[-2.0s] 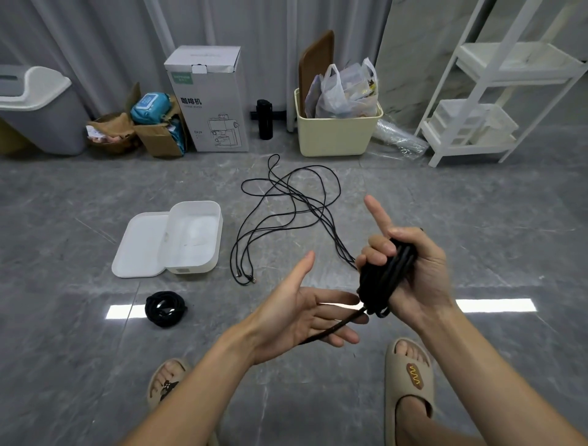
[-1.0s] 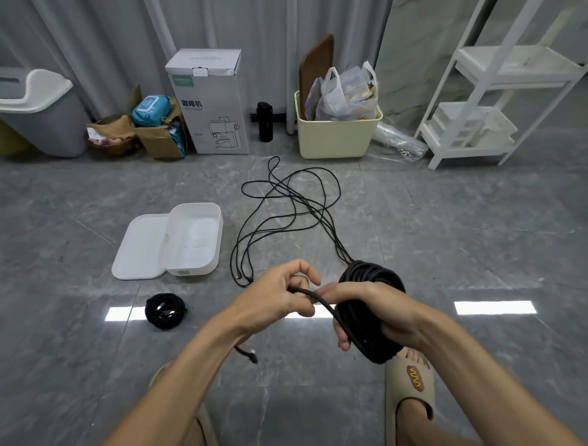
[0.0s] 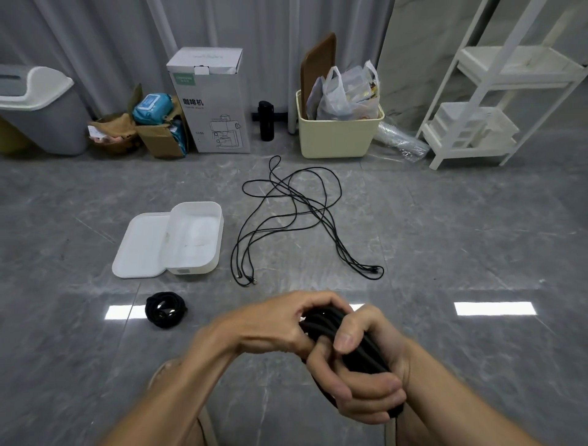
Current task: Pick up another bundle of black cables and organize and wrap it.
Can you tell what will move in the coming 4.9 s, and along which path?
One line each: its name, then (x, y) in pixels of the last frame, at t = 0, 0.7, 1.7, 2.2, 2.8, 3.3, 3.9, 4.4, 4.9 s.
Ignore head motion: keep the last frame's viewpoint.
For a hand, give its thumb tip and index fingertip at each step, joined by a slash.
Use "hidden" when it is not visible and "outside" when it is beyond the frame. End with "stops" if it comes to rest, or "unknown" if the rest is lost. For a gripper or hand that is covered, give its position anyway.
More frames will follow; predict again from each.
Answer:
large coil of thick black cable: (354, 354) (354, 340) (343, 291) (337, 292) (344, 295) (342, 294) (347, 287) (346, 293) (349, 285)
left hand: (317, 351)/(356, 321) (316, 319)/(345, 303) (324, 292)/(304, 291) (329, 255)/(331, 278) (331, 270)/(327, 289) (300, 242)/(310, 245) (319, 251)/(339, 273) (346, 296)/(334, 255) (343, 290)/(339, 282)
right hand: (325, 350)/(324, 396) (309, 313)/(321, 371) (340, 287)/(325, 283) (337, 289)/(326, 283) (336, 298)/(348, 294) (339, 292)/(339, 265) (347, 282)/(345, 266) (350, 290)/(368, 292) (353, 287)/(372, 290)

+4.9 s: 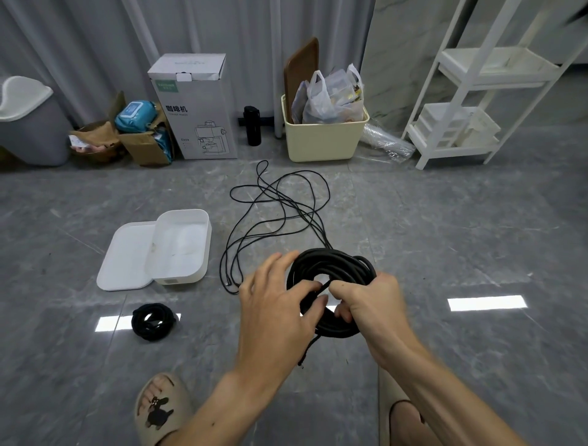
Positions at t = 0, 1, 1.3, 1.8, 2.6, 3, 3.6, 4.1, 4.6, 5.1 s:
large coil of thick black cable: (332, 292) (326, 296) (317, 299) (332, 287) (335, 289) (328, 291) (298, 300) (306, 319) (294, 326) (297, 330)
left hand: (326, 297)/(323, 290) (307, 274)/(300, 286) (299, 261)/(294, 271) (301, 282)/(297, 289) (282, 263)/(289, 278) (282, 254)/(297, 270) (262, 237)/(278, 278) (304, 250)/(285, 282) (285, 252)/(281, 286) (296, 249)/(274, 287)
right hand: (336, 295)/(353, 298) (325, 295)/(325, 297) (311, 292)/(322, 295) (333, 285)/(350, 291) (339, 246)/(344, 271) (345, 241)/(338, 272) (289, 280)/(292, 320) (293, 292)/(314, 313) (290, 287)/(302, 323) (283, 309)/(298, 323)

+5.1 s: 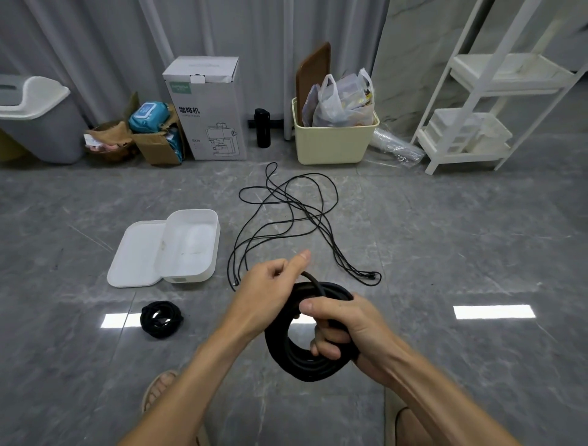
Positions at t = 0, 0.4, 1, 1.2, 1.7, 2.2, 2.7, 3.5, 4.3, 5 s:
large coil of thick black cable: (311, 330) (325, 308) (326, 302) (327, 303) (338, 295) (336, 295) (337, 297) (337, 292) (340, 295) (328, 313)
left hand: (310, 250)/(287, 287) (299, 254)/(315, 254) (307, 306)/(302, 260) (307, 310)/(308, 269) (330, 296)/(325, 286) (324, 281)/(320, 306) (322, 281)/(318, 303) (319, 268)/(319, 289) (319, 273)/(322, 294) (315, 309)/(321, 269)
right hand: (297, 309)/(313, 323) (317, 286)/(350, 306) (318, 289)/(323, 296) (321, 297)/(333, 302) (333, 287)/(355, 292) (326, 294)/(344, 301) (329, 291)/(342, 297) (344, 248)/(332, 284) (338, 258)/(335, 291) (319, 270)/(323, 300)

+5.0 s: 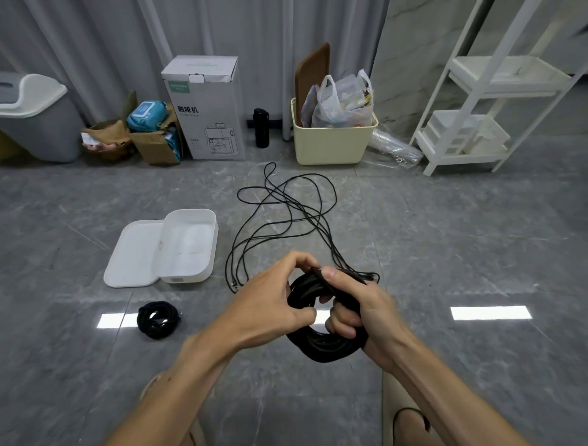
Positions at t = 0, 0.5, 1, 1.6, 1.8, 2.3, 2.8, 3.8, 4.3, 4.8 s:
large coil of thick black cable: (327, 315) (336, 301) (337, 290) (322, 328) (325, 344) (323, 320) (331, 297) (324, 313) (325, 297) (320, 307)
left hand: (314, 310)/(320, 270) (330, 294)/(316, 244) (328, 286)/(317, 282) (309, 313)/(294, 312) (313, 326)/(303, 323) (306, 265)/(311, 260) (324, 308)/(320, 277) (309, 314)/(314, 269) (317, 286)/(314, 261) (321, 293)/(307, 263)
right hand: (318, 271)/(322, 301) (344, 251)/(337, 283) (363, 243)/(345, 271) (337, 257)/(305, 323) (323, 285)/(304, 331) (325, 275)/(329, 304) (342, 259)/(337, 284) (319, 304)/(298, 293) (321, 290)/(315, 282) (313, 304)/(304, 298)

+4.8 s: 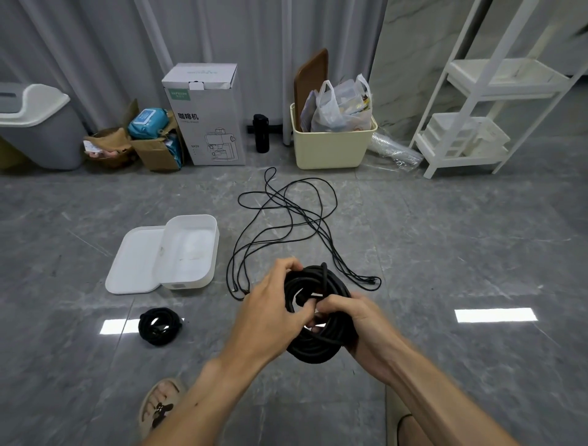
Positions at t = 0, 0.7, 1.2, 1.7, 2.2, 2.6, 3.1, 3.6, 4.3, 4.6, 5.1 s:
large coil of thick black cable: (320, 314) (324, 320) (323, 313) (329, 323) (329, 317) (325, 318) (329, 329) (330, 326) (324, 317) (321, 318) (321, 325)
left hand: (320, 300)/(306, 270) (324, 307)/(322, 275) (319, 295)/(312, 273) (320, 302)/(318, 282) (318, 296)/(309, 286) (315, 295)/(311, 284) (318, 304)/(309, 309) (310, 297)/(312, 311) (306, 299)/(313, 313) (312, 300)/(314, 317) (305, 298)/(291, 309)
right hand: (313, 311)/(304, 305) (321, 276)/(308, 286) (327, 276)/(321, 275) (324, 284)/(312, 290) (328, 284)/(318, 291) (328, 285)/(321, 293) (322, 295)/(318, 300) (326, 293)/(321, 300) (314, 290)/(321, 291) (313, 288)/(317, 295) (303, 297)/(311, 302)

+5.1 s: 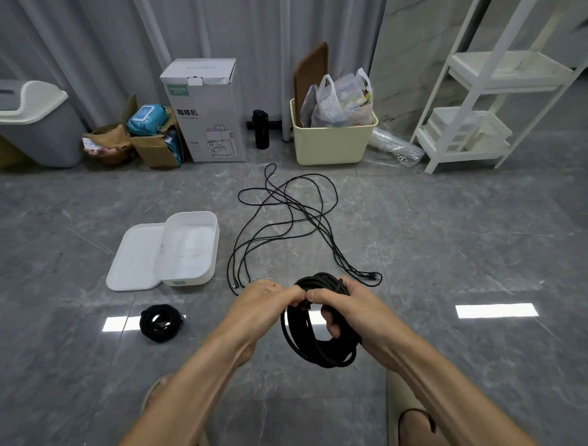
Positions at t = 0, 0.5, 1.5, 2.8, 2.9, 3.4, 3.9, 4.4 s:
large coil of thick black cable: (322, 320) (330, 325) (328, 302) (325, 312) (324, 309) (322, 289) (327, 309) (327, 302)
left hand: (306, 293)/(291, 304) (311, 297)/(305, 316) (317, 280)/(321, 280) (336, 286)/(322, 296) (323, 273)/(316, 293) (297, 244)/(317, 270) (315, 258)/(323, 283) (298, 254)/(318, 278)
right hand: (304, 291)/(311, 297) (313, 309)/(316, 303) (323, 272)/(324, 275) (338, 246)/(340, 292) (345, 244)/(338, 291) (337, 260)/(332, 271) (344, 256)/(317, 287) (357, 252)/(331, 283)

